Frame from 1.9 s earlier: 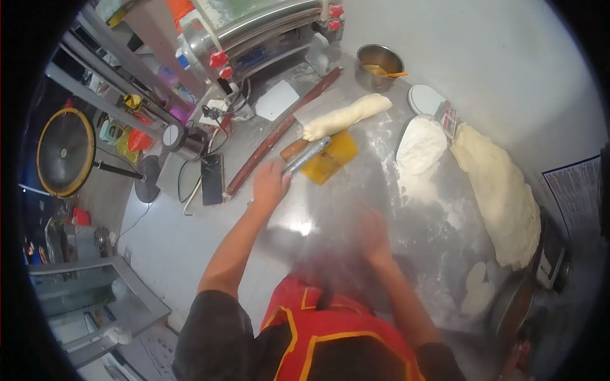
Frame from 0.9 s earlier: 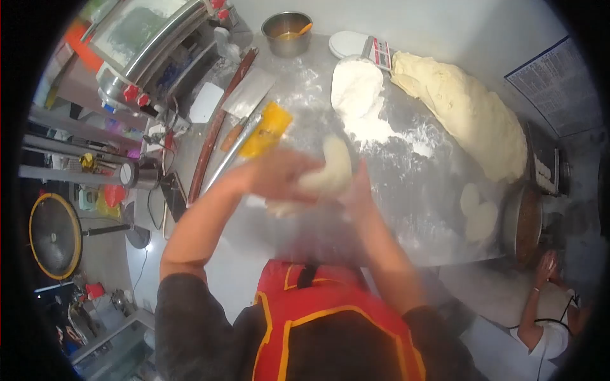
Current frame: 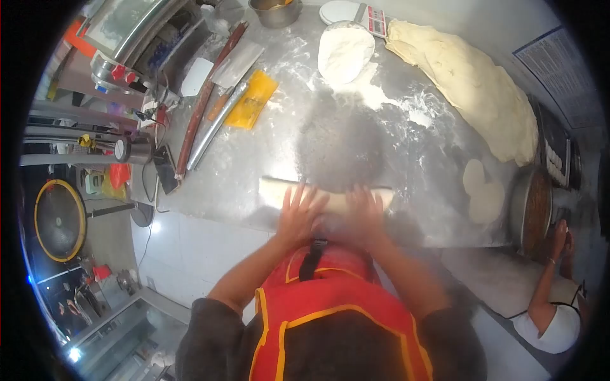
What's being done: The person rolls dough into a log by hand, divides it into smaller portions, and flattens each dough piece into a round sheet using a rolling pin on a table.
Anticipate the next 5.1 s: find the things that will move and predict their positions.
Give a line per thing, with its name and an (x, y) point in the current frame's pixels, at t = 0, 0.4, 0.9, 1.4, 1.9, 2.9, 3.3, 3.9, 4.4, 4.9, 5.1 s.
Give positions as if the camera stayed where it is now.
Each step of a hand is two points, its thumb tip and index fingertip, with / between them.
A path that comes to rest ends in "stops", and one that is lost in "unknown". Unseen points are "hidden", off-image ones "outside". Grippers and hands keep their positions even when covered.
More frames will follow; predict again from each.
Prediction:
dough log: (327, 199) (330, 154) (330, 166) (328, 191) (328, 157) (324, 149) (328, 155) (331, 155) (334, 170) (334, 189) (336, 186)
left hand: (324, 218)/(324, 194) (323, 129)/(315, 108) (315, 153)/(307, 132) (294, 207)/(291, 181) (329, 153)/(327, 129) (291, 141)/(286, 121) (288, 163)/(287, 138) (297, 159)/(303, 138) (328, 167)/(325, 139) (315, 197)/(314, 177) (308, 183)/(308, 166)
right hand: (343, 214)/(349, 192) (362, 127)/(374, 111) (367, 153)/(376, 132) (370, 208)/(374, 185) (331, 155)/(335, 131) (356, 150)/(361, 129) (285, 161)/(294, 138) (301, 159)/(309, 137) (363, 157)/(374, 139) (358, 211)/(365, 186) (414, 127)/(431, 118)

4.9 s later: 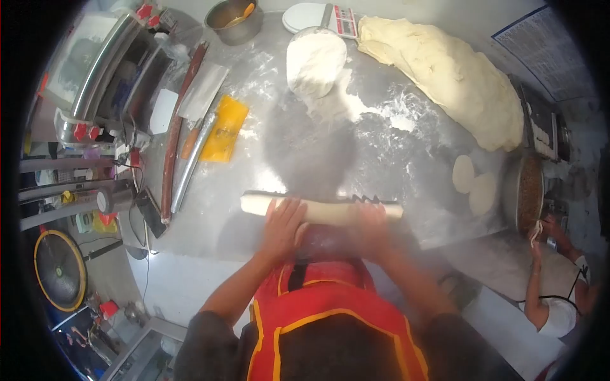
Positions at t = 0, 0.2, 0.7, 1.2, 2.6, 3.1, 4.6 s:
dough log: (322, 211) (325, 211) (327, 209) (319, 210) (324, 217) (323, 176) (323, 197)
left hand: (305, 226)/(301, 205) (296, 214)/(293, 196) (269, 205)/(263, 189) (271, 180)/(259, 159) (294, 220)/(292, 199) (311, 167)/(303, 142) (312, 210)/(307, 183)
right hand: (350, 231)/(354, 206) (398, 136)/(414, 123) (363, 113)/(374, 96) (377, 169)/(373, 148) (383, 183)/(382, 167) (354, 161)/(364, 140) (361, 216)/(369, 186)

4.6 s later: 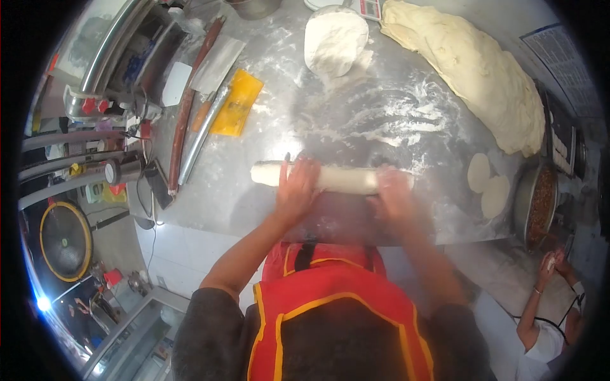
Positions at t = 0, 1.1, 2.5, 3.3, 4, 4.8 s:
dough log: (333, 179) (338, 145) (340, 182) (350, 170) (351, 171) (340, 169)
left hand: (321, 191)/(318, 163) (302, 124)/(294, 102) (357, 153)/(354, 130) (411, 180)/(408, 161) (406, 179)/(405, 168) (403, 168)/(398, 153)
right hand: (370, 202)/(381, 172) (371, 139)/(374, 116) (386, 196)/(390, 177) (409, 179)/(412, 159) (411, 178)/(413, 167) (423, 119)/(430, 107)

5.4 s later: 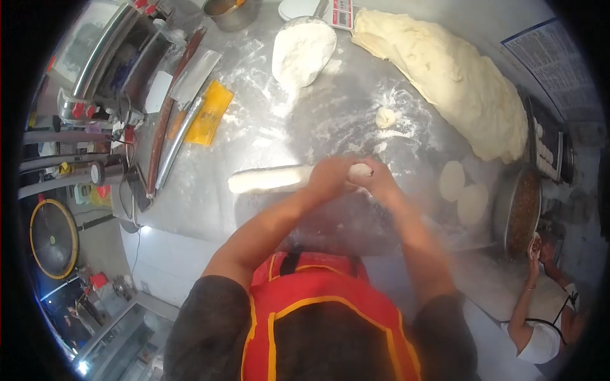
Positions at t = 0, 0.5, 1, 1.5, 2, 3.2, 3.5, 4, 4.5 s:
dough log: (299, 177) (293, 179) (290, 177) (289, 179) (280, 178) (278, 178) (271, 177) stops
small dough piece: hidden (371, 184) (389, 142) stops
small dough piece: hidden hidden hidden hidden hidden (340, 180) (368, 146) (367, 153) (367, 153)
left hand: (359, 185)/(357, 166) (352, 187)/(348, 183) (339, 181)/(331, 160) (341, 183)/(337, 175) (338, 176)/(326, 159) (320, 173)/(315, 171) (311, 179)/(301, 158) (308, 183)/(306, 169) (306, 174)/(300, 172)
right hand: (349, 177)/(350, 167) (360, 185)/(360, 177) (376, 148)/(390, 130) (338, 181)/(340, 169) (358, 137)/(363, 125) (334, 183)/(335, 169) (360, 150)/(372, 135) (297, 181)/(300, 169) (307, 180)/(306, 169)

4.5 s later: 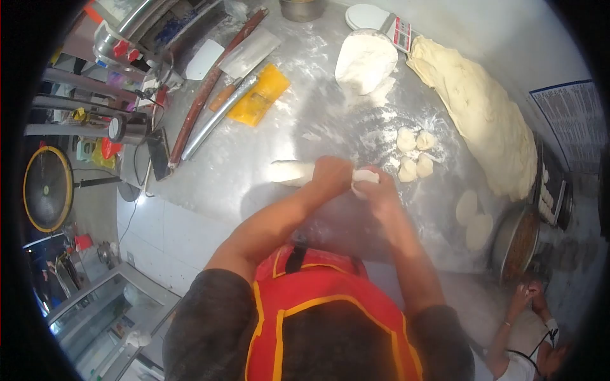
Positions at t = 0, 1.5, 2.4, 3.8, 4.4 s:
dough log: (311, 172) (309, 170) (314, 173) (321, 181) (309, 171)
small dough piece: (365, 179) (385, 138) stops
left hand: (348, 177)/(341, 174) (344, 179)/(335, 162) (334, 181)/(332, 175) (334, 187)/(328, 184) (316, 185)/(308, 163)
right hand: (356, 183)/(355, 173) (379, 178)/(390, 162) (333, 179)/(333, 168) (336, 186)/(337, 178) (348, 173)/(357, 151)

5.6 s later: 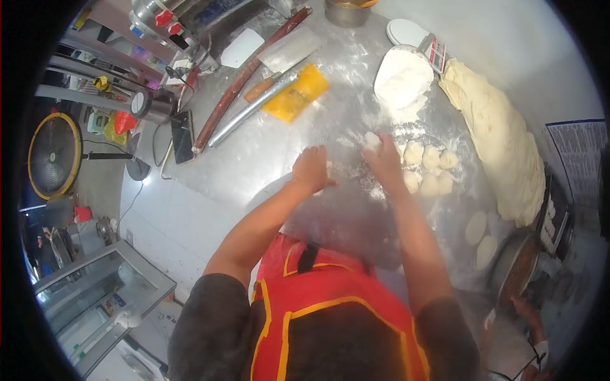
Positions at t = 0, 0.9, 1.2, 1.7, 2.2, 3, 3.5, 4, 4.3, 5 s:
dough log: (323, 169) (344, 185) (343, 191) (333, 187) (323, 184) (362, 176) stops
small dough piece: (444, 182) (444, 182) (444, 182) (444, 182) (444, 182) (444, 182) (444, 182) (444, 182) (444, 182) (397, 202)
small dough piece: hidden hidden hidden (366, 199) (364, 175) hidden hidden hidden hidden hidden
left hand: (335, 179)/(324, 157) (355, 200)/(353, 178) (349, 197)/(349, 190) (345, 202)/(340, 200) (337, 197)/(330, 189) (404, 143)/(405, 150) (434, 205)/(431, 197) (425, 210)/(424, 214) (417, 213)/(412, 216) (419, 203)/(412, 200)
right hand: (365, 149)/(375, 132) (349, 193)/(351, 181) (351, 199)/(354, 186) (357, 202)/(356, 195) (358, 181)/(366, 166) (412, 190)/(421, 162) (432, 190)/(435, 180) (421, 217)/(422, 206) (438, 196)/(437, 192) (447, 159)/(447, 158)

